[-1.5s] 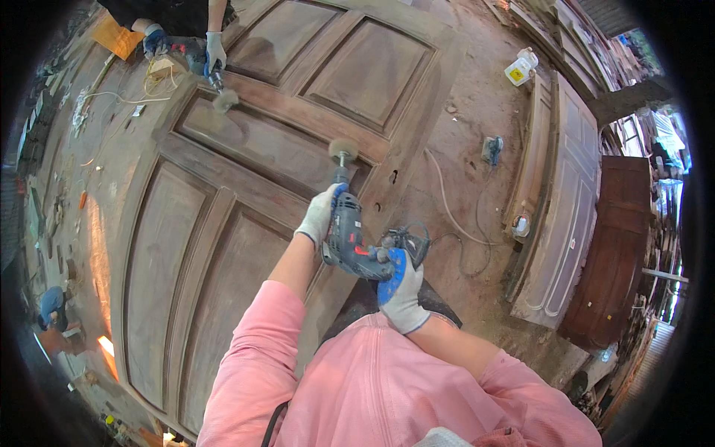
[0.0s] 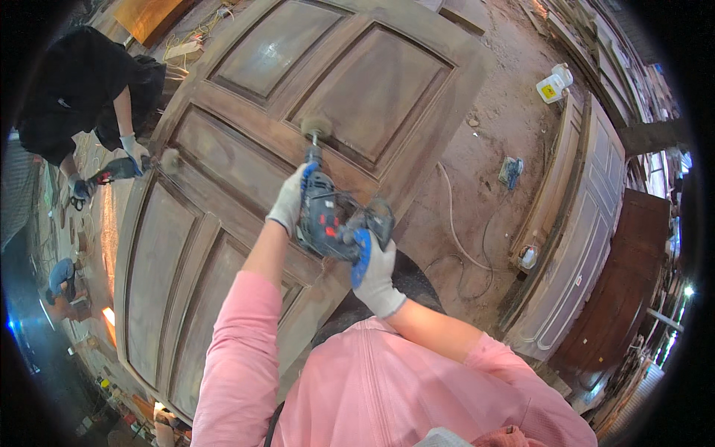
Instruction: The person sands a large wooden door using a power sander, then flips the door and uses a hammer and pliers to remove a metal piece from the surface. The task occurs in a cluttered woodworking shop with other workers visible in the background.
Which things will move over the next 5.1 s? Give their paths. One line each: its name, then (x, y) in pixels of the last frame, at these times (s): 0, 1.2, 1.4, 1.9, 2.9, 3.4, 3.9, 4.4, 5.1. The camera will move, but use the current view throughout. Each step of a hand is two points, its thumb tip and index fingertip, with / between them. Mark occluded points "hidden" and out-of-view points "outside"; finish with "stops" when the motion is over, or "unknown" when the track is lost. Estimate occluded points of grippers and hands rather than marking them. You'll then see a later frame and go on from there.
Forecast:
corded power drill with sanding wheel: (321, 210) (311, 226) (357, 249) (301, 188) (379, 147) (371, 131) (273, 111) (232, 110) (240, 112)
left hand: (310, 163)/(322, 174) (300, 182)/(312, 192) (343, 201)/(354, 210) (279, 152)/(293, 158) (336, 133)/(349, 131) (322, 134)/(338, 126) (236, 133)/(247, 117) (203, 132)/(211, 118) (222, 148)/(224, 130)
right hand: (359, 229)/(355, 224) (355, 258)/(351, 250) (391, 290)/(389, 280) (340, 189)/(334, 187) (428, 131)/(425, 126) (414, 95)/(405, 92) (276, 62)/(272, 67) (226, 66)/(222, 71) (213, 74)/(212, 78)

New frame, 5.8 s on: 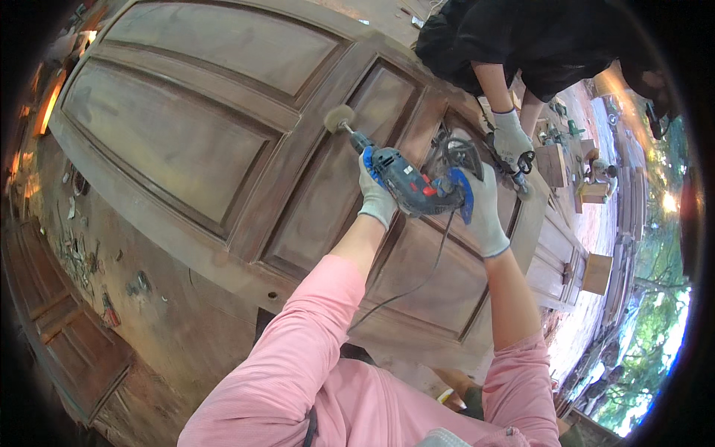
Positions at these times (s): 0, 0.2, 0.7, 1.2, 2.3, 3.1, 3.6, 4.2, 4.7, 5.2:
corded power drill with sanding wheel: (402, 180) (395, 199) (400, 202) (392, 219) (329, 316) (275, 299) (274, 298) (262, 306) (217, 288) (258, 319)
left hand: (363, 149)/(380, 152) (354, 169)/(371, 171) (347, 185)/(368, 183) (341, 196)/(359, 194) (326, 272)/(334, 274) (287, 247)/(292, 260) (286, 246)/(293, 261) (270, 251)/(276, 265) (216, 230)/(222, 244) (257, 262)/(269, 270)
right hand: (453, 169)/(445, 162) (456, 194)/(444, 176) (466, 196)/(449, 177) (457, 214)/(441, 195) (366, 376)/(373, 366) (302, 357)/(305, 347) (305, 356)/(305, 349) (286, 367)/(293, 356) (245, 340)/(255, 321) (284, 377)/(294, 364)

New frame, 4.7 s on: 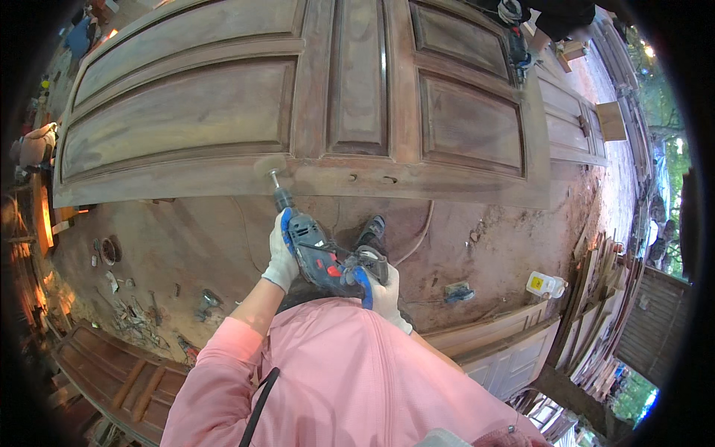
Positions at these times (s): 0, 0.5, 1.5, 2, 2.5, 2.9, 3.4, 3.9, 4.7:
corded power drill with sanding wheel: (314, 248) (358, 255) (358, 273) (399, 273) (398, 263) (374, 254) (441, 251) (459, 245) (464, 246)
left hand: (287, 208)/(298, 216) (333, 213)/(345, 216) (330, 234)/(340, 237) (381, 233)/(388, 235) (380, 219)/(388, 225) (356, 211)/(366, 221) (431, 210)/(436, 217) (443, 201)/(446, 206) (446, 203)/(452, 210)
right hand: (359, 272)/(359, 253) (401, 286)/(404, 273) (394, 311)/(394, 298) (432, 314)/(436, 306) (437, 298)/(442, 287) (418, 284)/(420, 271) (475, 285)/(479, 278) (490, 274)/(490, 269) (494, 274)/(495, 265)

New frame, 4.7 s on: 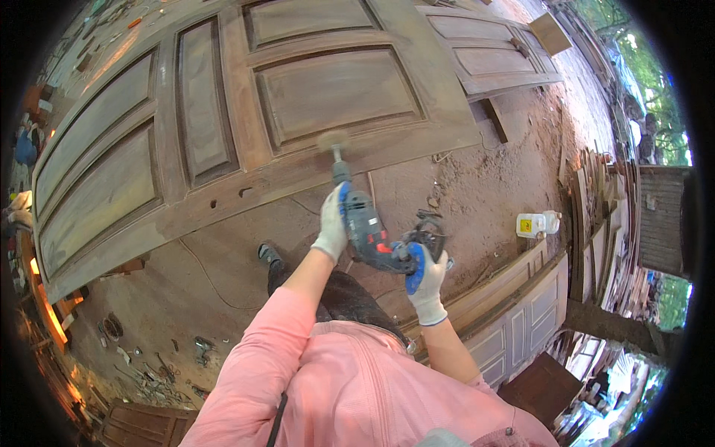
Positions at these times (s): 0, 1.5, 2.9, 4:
corded power drill with sanding wheel: (363, 226) (419, 219) (385, 237) (321, 272)
left hand: (334, 185)/(346, 190) (388, 189)/(395, 194) (349, 205)/(356, 207) (280, 243)/(292, 249)
right hand: (407, 248)/(405, 236) (469, 235)/(469, 225) (438, 248)/(436, 240) (369, 262)/(361, 254)

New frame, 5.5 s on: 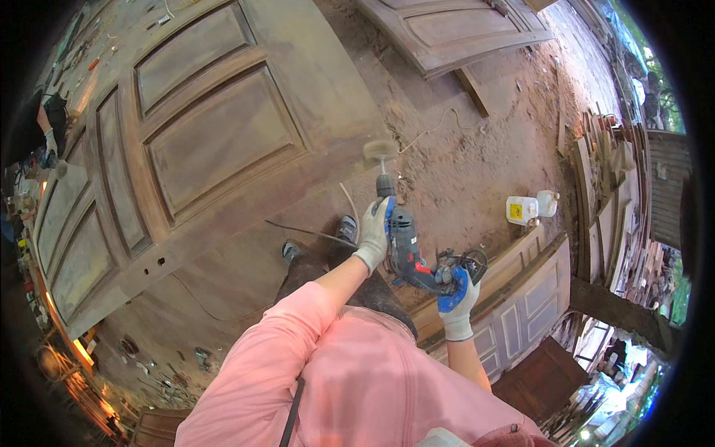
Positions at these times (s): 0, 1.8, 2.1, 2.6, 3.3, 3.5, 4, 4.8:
corded power drill with sanding wheel: (402, 239) (276, 372) (287, 411) (311, 429) (308, 327) (389, 257) (457, 143) (355, 90)
left hand: (381, 201)/(385, 200) (262, 369)/(265, 362) (278, 418)/(273, 414) (304, 437)/(301, 435) (257, 323)/(272, 314) (337, 234)/(357, 231) (401, 130)/(422, 125) (310, 102)/(313, 101)
right hand: (448, 272)/(453, 262) (296, 382)/(305, 377) outside outside/(308, 445) (419, 289)/(420, 290) (484, 223)/(475, 221) (529, 141)/(505, 113) (404, 34)/(376, 35)

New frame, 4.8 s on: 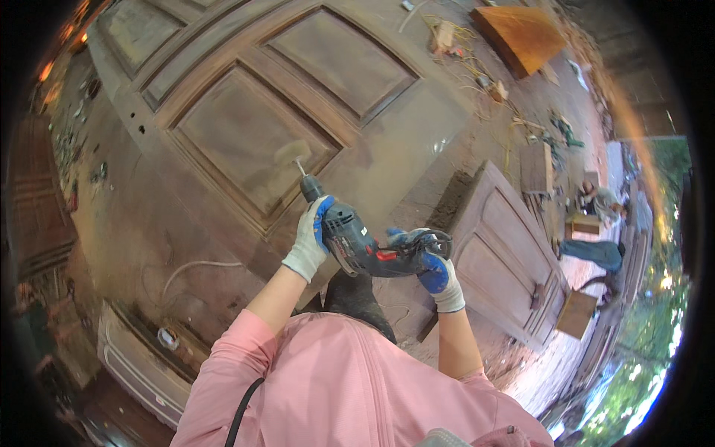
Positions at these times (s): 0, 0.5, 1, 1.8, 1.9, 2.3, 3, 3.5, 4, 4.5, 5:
corded power drill with sanding wheel: (350, 237) (393, 209) (382, 219) (397, 203) (403, 194) (361, 242) (345, 253) (345, 271) (348, 266) (412, 193) (428, 176)
left hand: (325, 199)/(330, 200) (361, 178)/(366, 181) (348, 191)/(356, 194) (357, 173)/(365, 179) (367, 164)/(374, 170) (324, 213)/(335, 217) (313, 222)/(323, 226) (312, 237)/(322, 242) (316, 235)/(326, 241) (375, 164)/(383, 171) (390, 149)/(397, 155)
right hand: (425, 259)/(414, 231) (462, 199)/(454, 192) (446, 208)/(440, 198) (452, 198)/(450, 185) (458, 193)/(454, 181) (420, 232)/(414, 218) (401, 260)/(396, 242) (405, 273)/(403, 257) (407, 269)/(403, 253) (467, 200)/(465, 181) (482, 179)/(477, 164)

